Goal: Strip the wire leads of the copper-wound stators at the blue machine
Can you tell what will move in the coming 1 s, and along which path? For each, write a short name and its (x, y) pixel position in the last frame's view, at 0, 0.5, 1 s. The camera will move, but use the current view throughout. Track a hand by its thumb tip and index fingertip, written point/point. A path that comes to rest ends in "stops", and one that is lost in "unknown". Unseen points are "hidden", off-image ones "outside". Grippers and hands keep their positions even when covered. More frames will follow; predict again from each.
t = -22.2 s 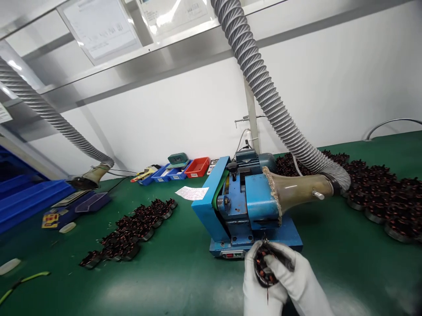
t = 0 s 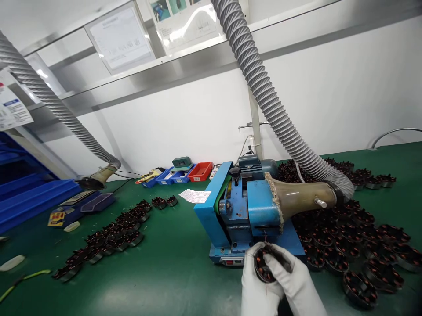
black copper-wound stator: (266, 264) (264, 247) (267, 284)
left hand: (279, 262)/(265, 246) (276, 246)/(264, 233) (273, 274)/(263, 261)
right hand: (266, 252)/(265, 246) (268, 235)/(263, 235) (269, 266)/(264, 260)

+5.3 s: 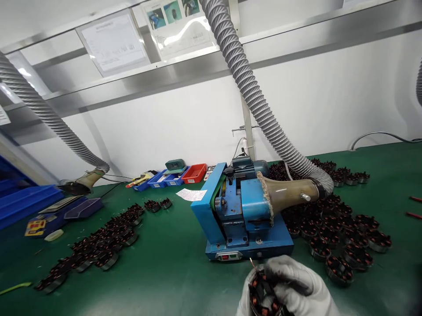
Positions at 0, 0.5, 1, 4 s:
black copper-wound stator: (266, 297) (271, 296) (261, 266) (261, 255)
right hand: (275, 285)/(270, 275) (265, 264)/(266, 261) (260, 238)/(257, 242) (260, 240)/(256, 240)

